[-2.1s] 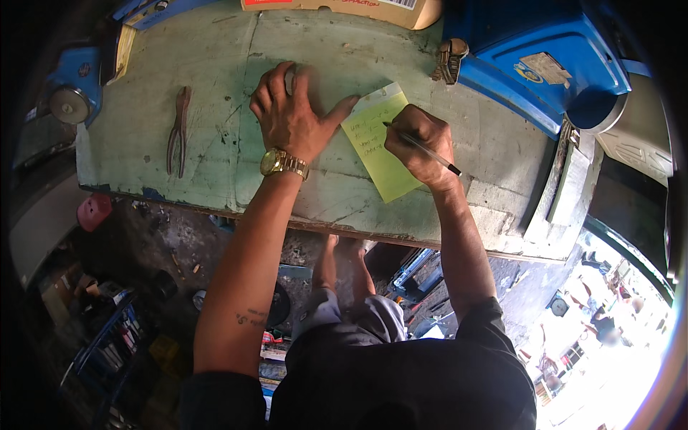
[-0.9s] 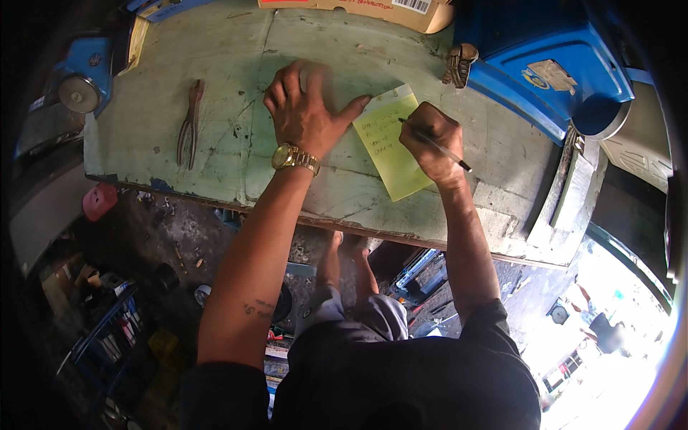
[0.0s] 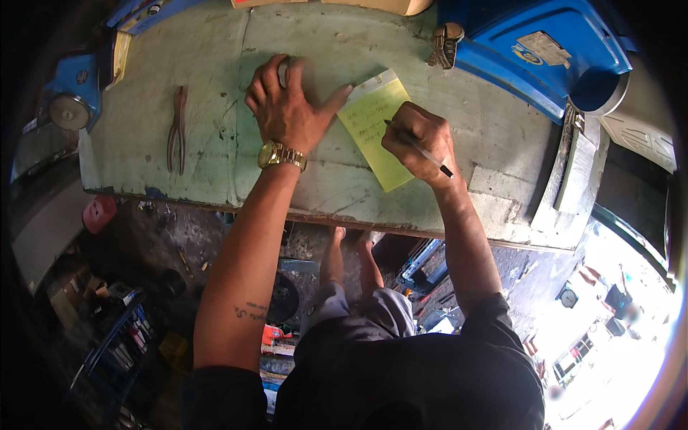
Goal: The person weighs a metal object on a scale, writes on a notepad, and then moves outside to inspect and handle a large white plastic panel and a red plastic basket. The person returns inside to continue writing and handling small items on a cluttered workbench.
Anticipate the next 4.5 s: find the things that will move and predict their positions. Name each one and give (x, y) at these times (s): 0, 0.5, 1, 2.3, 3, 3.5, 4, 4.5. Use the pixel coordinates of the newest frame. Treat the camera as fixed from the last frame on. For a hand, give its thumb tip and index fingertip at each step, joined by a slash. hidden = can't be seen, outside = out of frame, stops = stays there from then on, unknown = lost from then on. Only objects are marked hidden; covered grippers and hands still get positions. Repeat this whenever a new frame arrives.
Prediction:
clear ballpoint pen with black ends: (419, 148) (421, 148) (420, 146) (429, 156) (428, 154) (434, 152) (432, 151) (425, 167)
right hand: (395, 131)/(404, 133) (395, 131)/(406, 133) (393, 128)/(405, 131) (397, 141)/(406, 143) (402, 137)/(414, 140) (404, 137)/(415, 139) (406, 134)/(418, 136) (401, 146)/(409, 150)

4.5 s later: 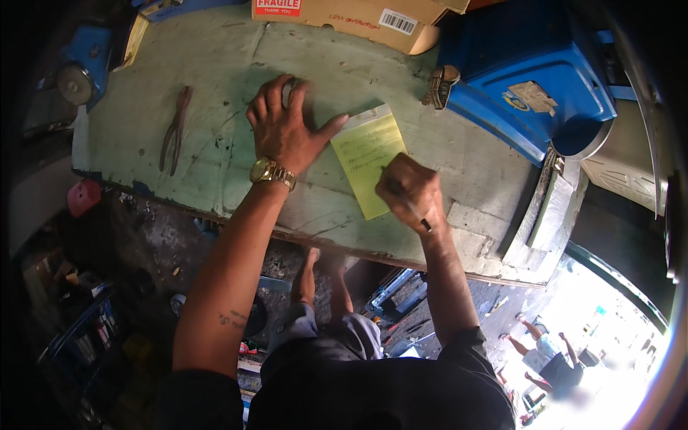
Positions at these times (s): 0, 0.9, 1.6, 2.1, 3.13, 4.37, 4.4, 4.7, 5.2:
clear ballpoint pen with black ends: (406, 199) (421, 194) (422, 199) (415, 196) (413, 158) (417, 199) (417, 199) (420, 189) (419, 186)
right hand: (387, 177)/(394, 182) (396, 177)/(405, 179) (393, 180)/(401, 181) (390, 178)/(400, 180) (377, 145)/(386, 146) (389, 181)/(396, 181) (390, 181)/(396, 181) (391, 169)/(400, 167) (390, 166)/(399, 167)

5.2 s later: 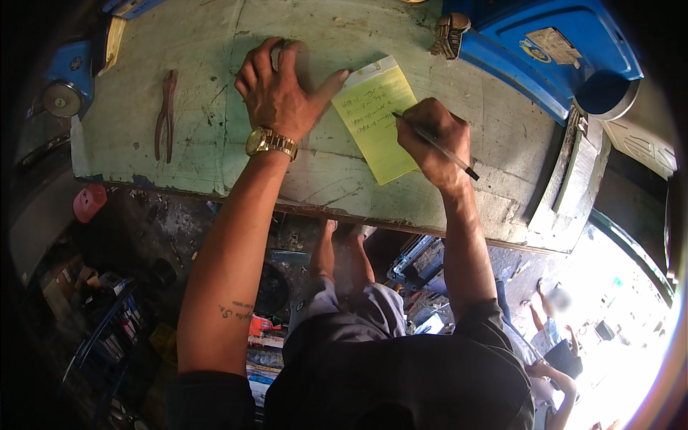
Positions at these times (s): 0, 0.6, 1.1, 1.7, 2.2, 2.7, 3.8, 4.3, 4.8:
clear ballpoint pen with black ends: (435, 145) (431, 157) (444, 161) (475, 138) (466, 128) hidden hidden hidden hidden
left hand: (342, 78)/(302, 44) (343, 79)/(299, 45) (343, 79)/(301, 45) (344, 78)/(303, 43) (342, 71)/(315, 49) outside unknown
right hand: (400, 125)/(410, 125) (403, 138)/(417, 143) (413, 139)/(426, 143) (428, 103)/(437, 105) (457, 166)/(469, 161) (280, 55)/(312, 42) unknown

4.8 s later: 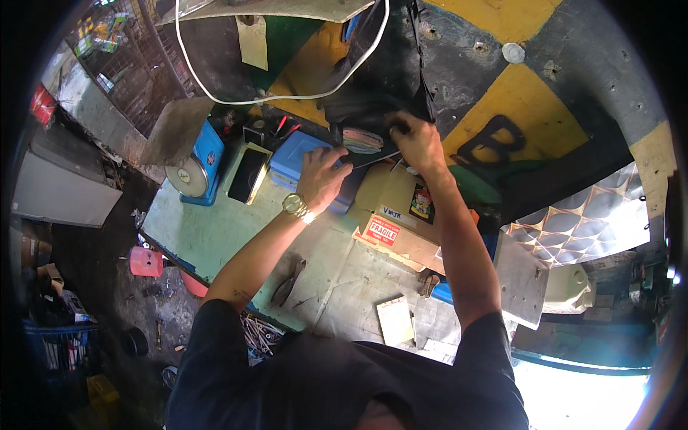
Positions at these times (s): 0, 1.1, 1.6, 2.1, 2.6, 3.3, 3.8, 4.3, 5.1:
black zippered shoulder bag: (376, 102) (378, 103) (377, 104) (376, 101) (376, 102) (377, 101) (380, 101) (379, 99) (360, 105)
left hand: (340, 175)/(347, 169) (346, 178)/(354, 170) (348, 176)/(354, 169) (347, 175)/(355, 167) (346, 177)/(354, 169) (345, 177)/(353, 169) (350, 179)/(357, 171) (352, 174)/(354, 169) (345, 158)/(344, 126)
right hand: (396, 130)/(388, 119) (367, 160)/(362, 150) (362, 157)/(360, 149) (372, 146)/(367, 136) (376, 140)/(374, 132) (367, 142)/(366, 138) (373, 144)/(369, 133) (370, 145)/(370, 141) (426, 227)/(423, 222)

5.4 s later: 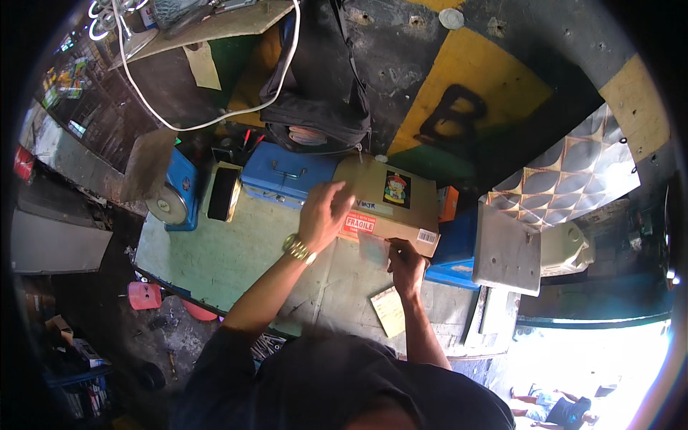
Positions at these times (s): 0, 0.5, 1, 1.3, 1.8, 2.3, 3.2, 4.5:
pink banknote: (375, 250) (367, 205) (358, 156) (380, 223) (379, 263) (306, 281) (296, 253) (270, 212)
left hand: (351, 197)/(342, 181) (363, 154)/(354, 155) (247, 130)/(239, 141) (301, 189)/(304, 190) (290, 166)/(291, 163) (318, 289)/(319, 283) (292, 254)/(299, 254) (258, 210)/(276, 200)
right hand: (392, 248)/(389, 245) (361, 179)/(360, 166) (376, 148)/(376, 145) (393, 222)/(395, 221) (395, 265)/(394, 260) (303, 275)/(300, 272) (296, 190)/(292, 188) (275, 199)/(271, 195)

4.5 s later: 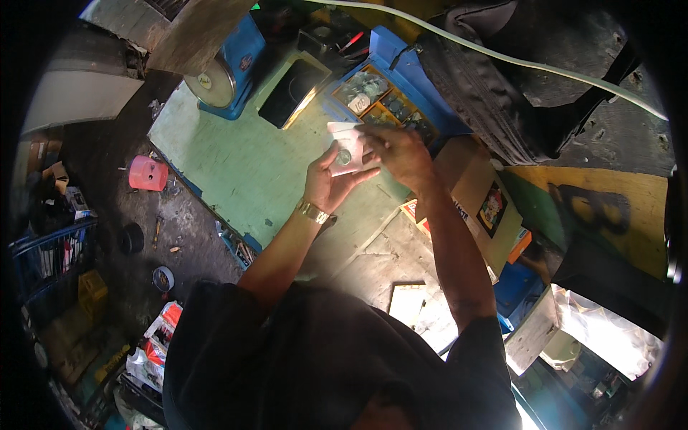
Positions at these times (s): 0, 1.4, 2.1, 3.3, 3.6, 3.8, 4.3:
pink banknote: (346, 148) (334, 155) (339, 158) (367, 247) (424, 335) (444, 359) (449, 384)
small bunch of coins: (345, 156) (351, 170) (354, 174) (349, 263) (415, 343) (435, 364) (438, 388)
left hand: (334, 141)/(360, 136) (323, 149)/(348, 140) (329, 150)/(353, 144) (365, 252)/(374, 255) (428, 331)/(429, 339) (446, 357)/(449, 362) (451, 385)/(451, 387)
right hand: (364, 139)/(359, 130) (419, 134)/(417, 127) (418, 135)/(415, 129) (393, 322)/(399, 317) (416, 359)/(420, 354) (429, 383)/(431, 377) (434, 404)/(431, 399)

